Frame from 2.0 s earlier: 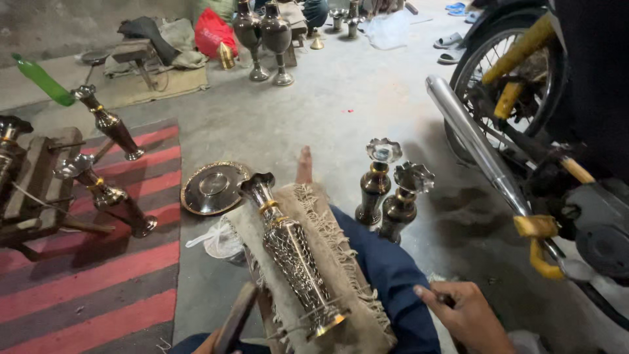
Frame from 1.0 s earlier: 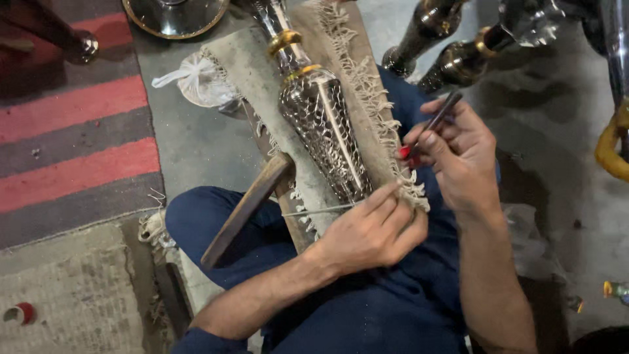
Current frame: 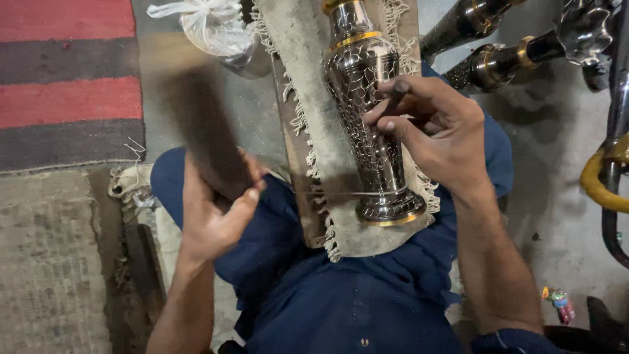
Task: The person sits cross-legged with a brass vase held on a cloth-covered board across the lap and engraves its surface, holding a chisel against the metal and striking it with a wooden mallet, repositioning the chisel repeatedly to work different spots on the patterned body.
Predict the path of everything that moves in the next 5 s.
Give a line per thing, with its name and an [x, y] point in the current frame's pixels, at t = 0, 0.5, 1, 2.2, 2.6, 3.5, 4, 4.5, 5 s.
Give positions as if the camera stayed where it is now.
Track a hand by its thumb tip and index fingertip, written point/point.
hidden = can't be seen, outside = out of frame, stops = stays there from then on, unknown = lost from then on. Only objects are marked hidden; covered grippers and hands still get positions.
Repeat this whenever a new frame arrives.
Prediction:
wooden stick mallet: [204, 128] [285, 88] [269, 72] [273, 64] [274, 52] [251, 72] [269, 82] [229, 88] [309, 69]
small dark metal chisel: [392, 104] [389, 100] [394, 96] [394, 95] [393, 95] [386, 87] [380, 92] [415, 104] [414, 108]
left hand: [254, 189]/[233, 156] [263, 150]/[258, 91] [256, 114]/[249, 39] [241, 87]/[249, 57] [239, 83]/[252, 42] [241, 115]/[215, 37] [218, 109]/[257, 46] [289, 150]/[267, 100] [254, 109]/[283, 43]
right hand: [387, 118]/[390, 85] [383, 114]/[389, 90] [383, 112]/[396, 80] [386, 110]/[396, 80] [384, 106]/[392, 77] [384, 104]/[384, 75] [382, 107]/[386, 75] [397, 117]/[419, 88] [395, 118]/[420, 93]

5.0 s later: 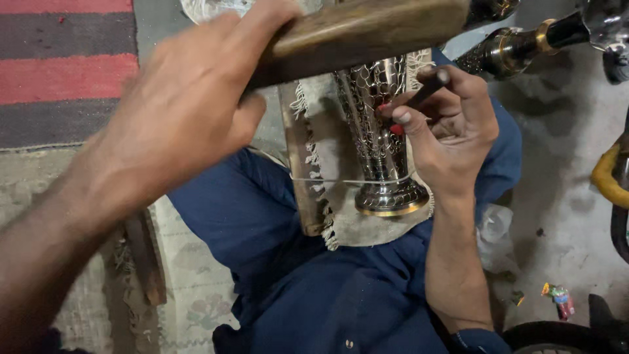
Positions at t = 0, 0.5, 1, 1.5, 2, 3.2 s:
wooden stick mallet: [310, 47] [314, 39] [318, 30] [310, 37] [297, 44] [318, 28]
small dark metal chisel: [423, 95] [415, 97] [418, 95] [417, 95] [415, 97] [414, 86]
right hand: [402, 106]/[431, 79] [398, 107]/[426, 82] [400, 106]/[424, 78] [400, 104]/[421, 77] [400, 109]/[418, 75] [403, 98]/[422, 68]

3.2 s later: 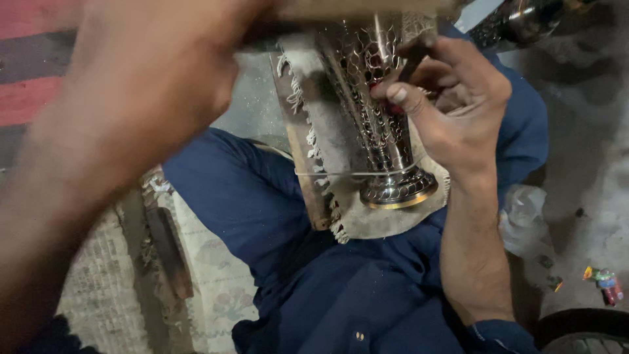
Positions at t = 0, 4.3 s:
small dark metal chisel: [411, 65] [449, 71]
right hand: [399, 80]/[418, 44] [434, 83]/[458, 56]

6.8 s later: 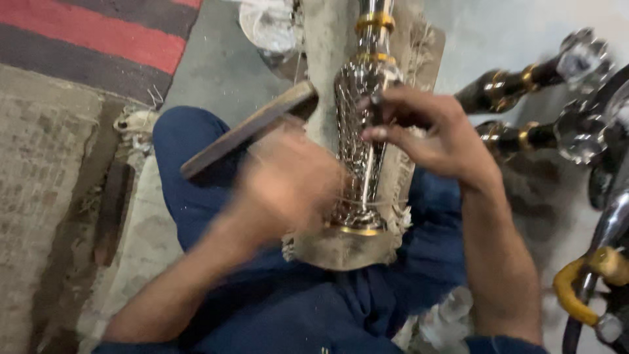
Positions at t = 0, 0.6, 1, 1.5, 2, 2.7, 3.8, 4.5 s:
wooden stick mallet: [250, 129] [237, 138] [255, 123] [242, 114] [258, 115] [222, 103] [189, 97] [197, 104]
small dark metal chisel: [375, 112] [356, 114] [350, 114] [345, 117] [345, 119] [347, 123] [337, 118] [344, 106]
left hand: [328, 193]/[338, 172] [258, 181]/[245, 150] [254, 165]/[234, 115] [247, 146]/[245, 90] [233, 138]/[236, 87] [235, 133]/[233, 75] [237, 132]/[225, 88] [257, 148]/[229, 103]
right hand: [379, 134]/[370, 100] [364, 135]/[354, 95] [358, 136]/[349, 102] [357, 137]/[343, 103] [358, 139]/[344, 109] [363, 138]/[346, 112] [353, 140]/[336, 105] [358, 127]/[347, 89]

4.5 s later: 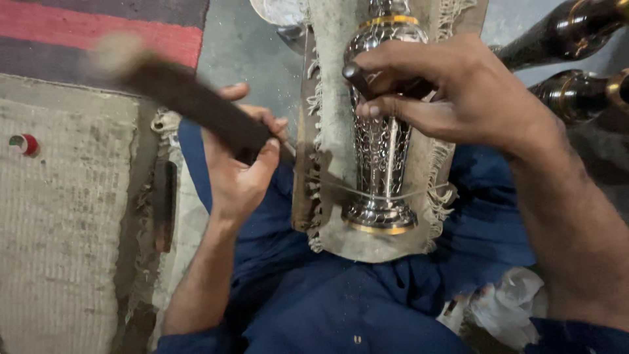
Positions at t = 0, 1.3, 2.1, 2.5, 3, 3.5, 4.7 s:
wooden stick mallet: [201, 103] [201, 84] [262, 90] [272, 85] [264, 91] [154, 107] [241, 131]
small dark metal chisel: [360, 83] [368, 93] [371, 93] [372, 85] [352, 84] [343, 98] [367, 98]
left hand: [270, 142]/[231, 98] [250, 121]/[241, 78] [252, 118]/[242, 68] [259, 118]/[251, 61] [253, 128]/[231, 83] [251, 129]/[205, 78] [252, 166]/[222, 130]
right hand: [379, 106]/[360, 62] [386, 115]/[367, 79] [392, 114]/[369, 84] [386, 108]/[362, 76] [376, 108]/[350, 71] [372, 114]/[340, 84] [383, 116]/[363, 77]

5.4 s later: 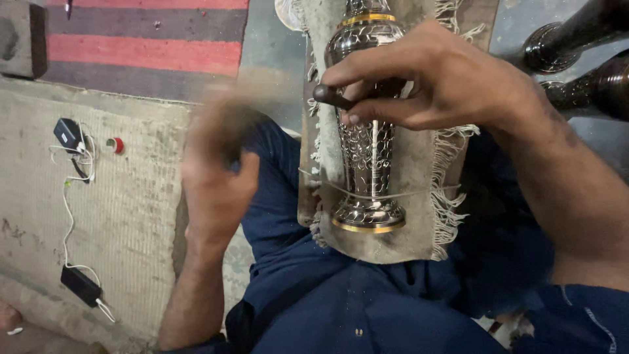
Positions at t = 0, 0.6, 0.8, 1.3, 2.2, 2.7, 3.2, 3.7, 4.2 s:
engraved dark brass vase with gold bands: [368, 128] [368, 128] [368, 128] [368, 128] [368, 128] [368, 128] [368, 128] [368, 128] [360, 90]
wooden stick mallet: [234, 118] [172, 128] [182, 128] [195, 125] [243, 127] [210, 144] [228, 125] [281, 120] [257, 113]
small dark metal chisel: [334, 98] [336, 101] [338, 102] [339, 103] [329, 102] [329, 112] [400, 34] [513, 38] [523, 160]
left hand: [244, 150]/[215, 98] [237, 138]/[199, 92] [239, 147]/[190, 94] [238, 142]/[214, 101] [264, 156]/[232, 122] [241, 144]/[218, 117] [251, 151]/[231, 111] [284, 145]/[293, 108] [389, 236]/[412, 225]
right hand: [356, 120]/[326, 80] [361, 117]/[326, 85] [361, 117]/[328, 88] [365, 113]/[329, 86] [361, 116]/[321, 88] [357, 126]/[321, 99] [411, 73]/[397, 28] [469, 40]/[490, 35] [508, 142]/[513, 161]

